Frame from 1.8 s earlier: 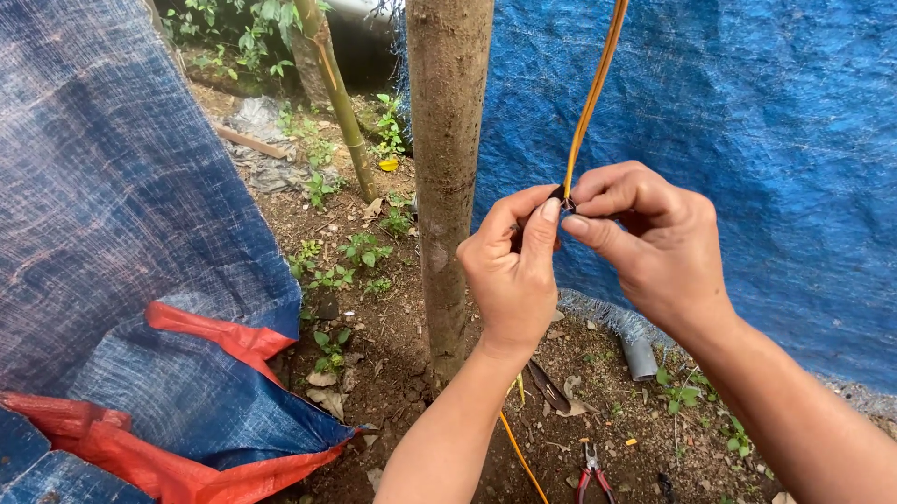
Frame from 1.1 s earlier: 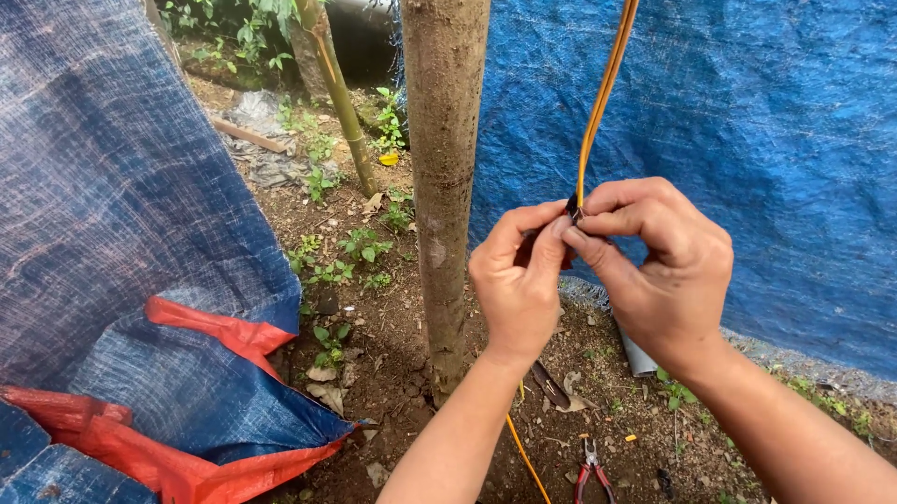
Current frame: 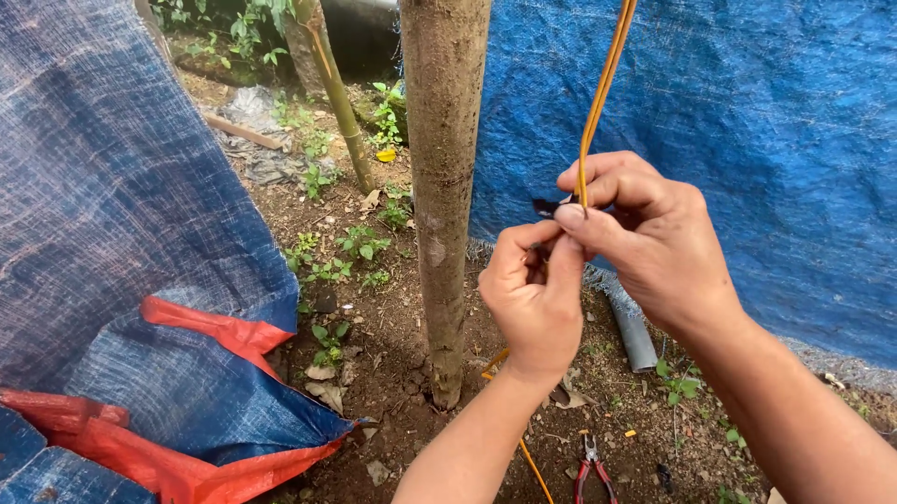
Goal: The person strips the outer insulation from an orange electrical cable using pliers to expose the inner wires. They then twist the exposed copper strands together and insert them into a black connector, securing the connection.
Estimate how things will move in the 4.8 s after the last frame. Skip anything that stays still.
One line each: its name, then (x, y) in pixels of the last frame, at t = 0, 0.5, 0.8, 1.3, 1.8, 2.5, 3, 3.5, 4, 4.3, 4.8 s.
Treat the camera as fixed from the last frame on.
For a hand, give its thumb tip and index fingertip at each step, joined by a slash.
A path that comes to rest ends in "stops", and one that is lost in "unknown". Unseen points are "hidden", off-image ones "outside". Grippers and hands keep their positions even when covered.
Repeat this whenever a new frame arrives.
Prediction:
orange electrical cable: (583, 182) (578, 186) (572, 177) (577, 175) (582, 179) (584, 185) (585, 181) (594, 189) (592, 189) (602, 190) (594, 187)
black electrical tape: (554, 206) (559, 201) (570, 199) (580, 201) (584, 211) (582, 200) (587, 206) (593, 212) (584, 209) (593, 214) (595, 202)
left hand: (575, 236)/(568, 236) (564, 233)/(572, 232) (556, 225)/(558, 226) (571, 213)/(577, 208) (570, 216)/(580, 214) (578, 230)/(589, 227) (588, 231)/(597, 236) (580, 233)/(604, 239) (586, 231)/(580, 204) (590, 234)/(591, 207) (594, 219)/(599, 219)
right hand: (568, 218)/(578, 226) (581, 195)/(526, 163) (586, 196)/(582, 161) (596, 223)/(613, 199) (619, 196)/(604, 175) (584, 211)/(587, 209) (574, 196)/(600, 214) (596, 206)/(557, 194) (598, 200)/(600, 206) (611, 209)/(610, 214) (601, 209)/(611, 207)

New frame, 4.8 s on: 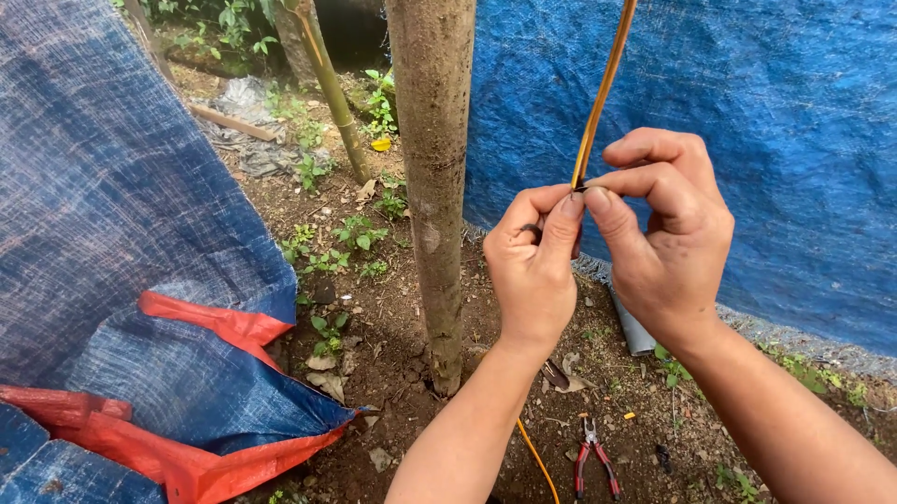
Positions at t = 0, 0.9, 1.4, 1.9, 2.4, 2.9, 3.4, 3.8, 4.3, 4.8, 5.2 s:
orange electrical cable: (579, 171) (576, 174) (571, 159) (586, 168) (563, 175) (574, 171) (577, 178) (606, 175) (607, 178) (616, 180) (629, 165)
black electrical tape: (580, 186) (571, 183) (566, 181) (585, 191) (567, 189) (575, 191) (575, 203) (598, 192) (606, 191) (615, 190) (621, 190)
left hand: (579, 204)/(585, 204) (580, 211)/(583, 222) (560, 201)/(572, 206) (571, 202)/(588, 216) (560, 207)/(566, 205) (568, 207)/(583, 208) (587, 226)/(587, 229) (591, 231)/(589, 237) (601, 237)/(596, 234) (602, 236)/(603, 239) (589, 236)/(603, 222)
right hand: (585, 193)/(596, 191) (581, 192)/(583, 191) (588, 179)/(573, 145) (592, 192)/(584, 195) (582, 205)/(570, 188) (590, 179)/(569, 173) (586, 189)/(585, 199) (580, 208)/(568, 197) (585, 209)/(593, 223) (606, 208)/(590, 203) (603, 212)/(627, 218)

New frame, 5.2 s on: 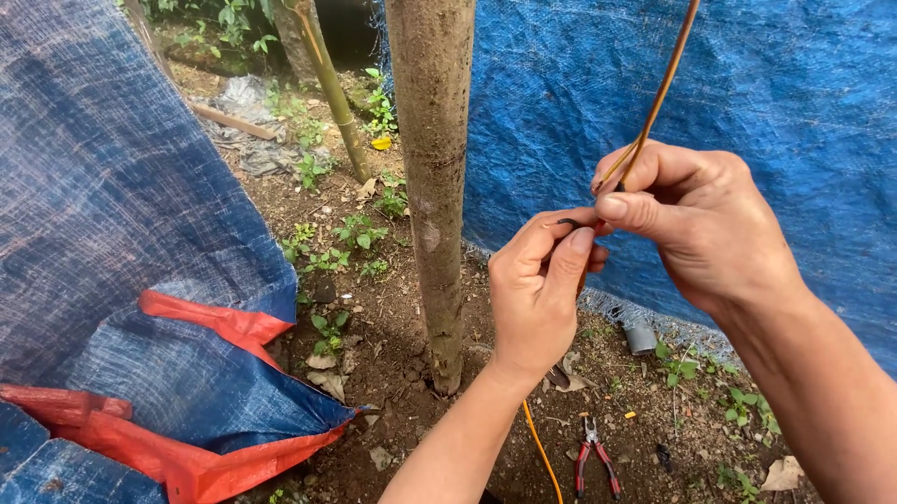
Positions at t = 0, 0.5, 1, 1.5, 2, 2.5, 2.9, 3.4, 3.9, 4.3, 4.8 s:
orange electrical cable: (625, 165) (620, 172) (668, 158) (700, 142) (690, 139) (695, 145) (687, 139) (693, 147) (683, 137) (698, 144) (700, 157)
black electrical tape: (618, 189) (613, 192) (653, 191) hidden hidden hidden hidden hidden hidden hidden hidden
left hand: (586, 235)/(601, 221) (595, 240)/(598, 217) (640, 250)/(628, 174) (723, 141)/(690, 164) (711, 130)/(691, 159) (720, 152)/(716, 156) (706, 149)/(698, 158) (716, 160)/(719, 159) (706, 145)/(706, 149) (723, 166)/(720, 164) (728, 184)/(721, 186)
right hand: (600, 211)/(623, 216) (614, 235)/(640, 188) (673, 178)/(671, 166) (721, 186)/(732, 199) (709, 209)/(768, 144) (732, 203)/(716, 216) (723, 219)/(766, 165) (739, 212)/(724, 220) (649, 257)/(674, 244) (697, 224)/(724, 217) (730, 204)/(763, 197)

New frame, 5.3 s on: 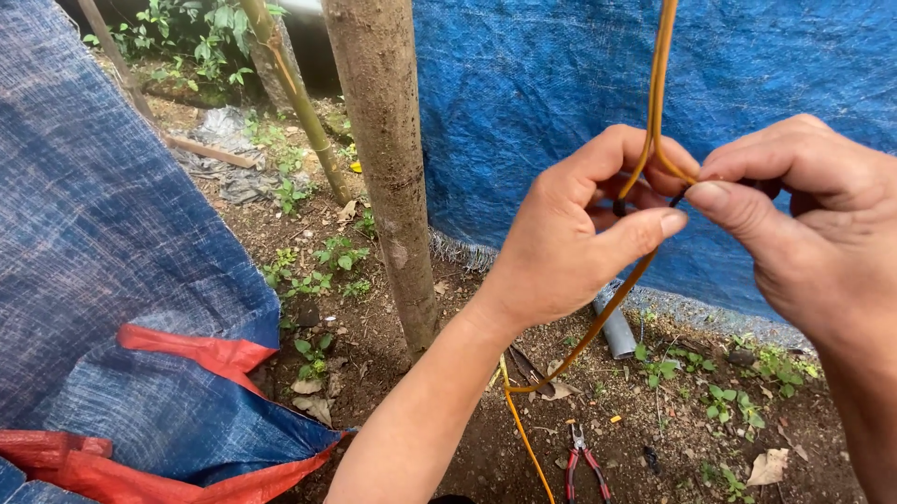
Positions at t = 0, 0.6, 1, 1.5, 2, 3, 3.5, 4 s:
orange electrical cable: (655, 151) (705, 167) (698, 169) (668, 160) (665, 167) (664, 175) (672, 194) (661, 180)
black electrical tape: (619, 207) (622, 213) (619, 213) (586, 192) (586, 200) (584, 199) (590, 210) (583, 185)
left hand: (675, 225)/(682, 179) (685, 204)/(693, 189) (690, 206)/(688, 187) (672, 191)/(678, 174) (663, 203)/(670, 185) (661, 210)/(664, 199) (660, 230)/(665, 211) (644, 204)/(646, 185)
right hand: (692, 192)/(711, 177) (729, 170)/(709, 191) (715, 179)/(702, 202) (698, 188)/(757, 157) (676, 176)/(691, 172) (679, 205)/(692, 208) (690, 224)/(683, 230) (699, 209)/(743, 214)

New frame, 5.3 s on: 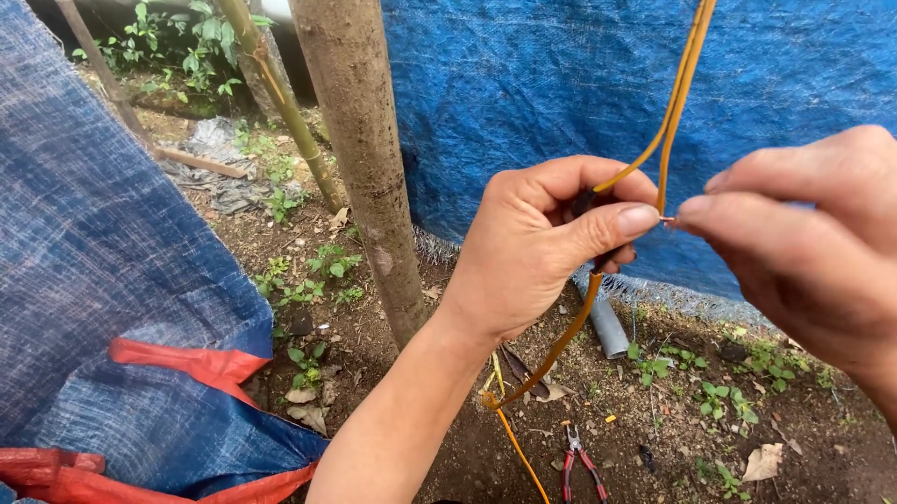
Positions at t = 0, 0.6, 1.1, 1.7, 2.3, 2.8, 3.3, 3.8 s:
orange electrical cable: (662, 196) (662, 211) (619, 199) (491, 215) (511, 195) (517, 199) (549, 196) (555, 196)
black electrical tape: (583, 202) (585, 217) (548, 199) (458, 174) (477, 177) (483, 209) (502, 210) (507, 211)
red and black pliers: (575, 449) (575, 449) (575, 449) (584, 455) (581, 447) (576, 403) (852, 294) (694, 249)
left hand: (643, 223)/(652, 201) (644, 237)/(648, 213) (606, 218)/(604, 188) (485, 228)/(485, 204) (502, 194)/(498, 172) (513, 226)/(517, 200) (541, 223)/(546, 202) (548, 223)/(549, 204)
right hand: (684, 214)/(699, 213) (667, 240)/(684, 226) (675, 231)/(683, 207) (569, 464)/(589, 480) (569, 472)/(583, 475) (590, 419)/(589, 426) (755, 367)/(797, 274) (693, 248)/(717, 240)

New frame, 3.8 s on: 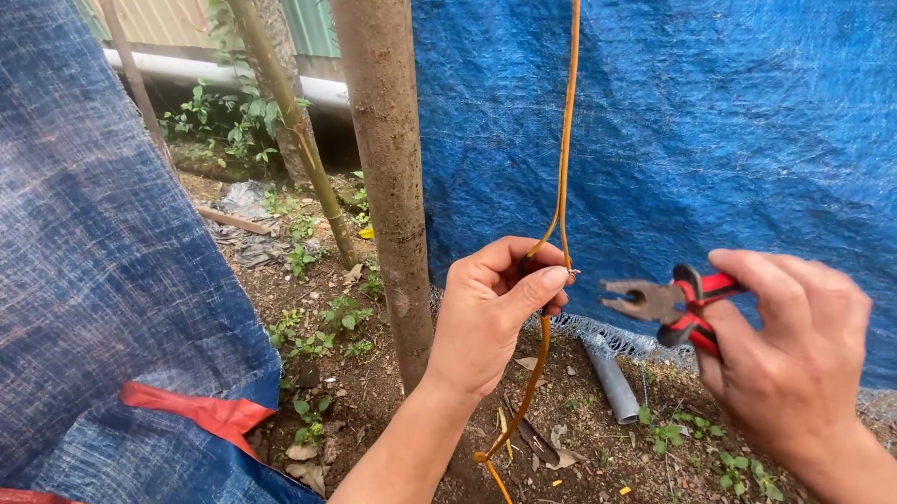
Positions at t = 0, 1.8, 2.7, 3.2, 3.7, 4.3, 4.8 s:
orange electrical cable: (566, 255) (588, 254) (594, 257) (600, 260) (595, 262) (602, 269) (583, 267)
black electrical tape: (526, 266) (543, 263) (549, 265) (552, 267) (548, 265) (555, 276) (544, 274)
red and black pliers: (687, 304) (700, 283) (702, 307) (706, 302) (723, 291) (708, 324) (682, 333)
left hand: (560, 277)/(561, 261) (581, 276)/(581, 260) (583, 280)/(587, 266) (589, 282)/(593, 270) (584, 280)/(587, 269) (592, 295)/(592, 276) (574, 293)/(578, 272)
right hand: (689, 305)/(710, 299) (756, 282)/(740, 253) (730, 374)/(717, 327) (762, 281)/(770, 245) (782, 280)/(782, 237) (749, 386)/(717, 355) (692, 406)/(650, 351)

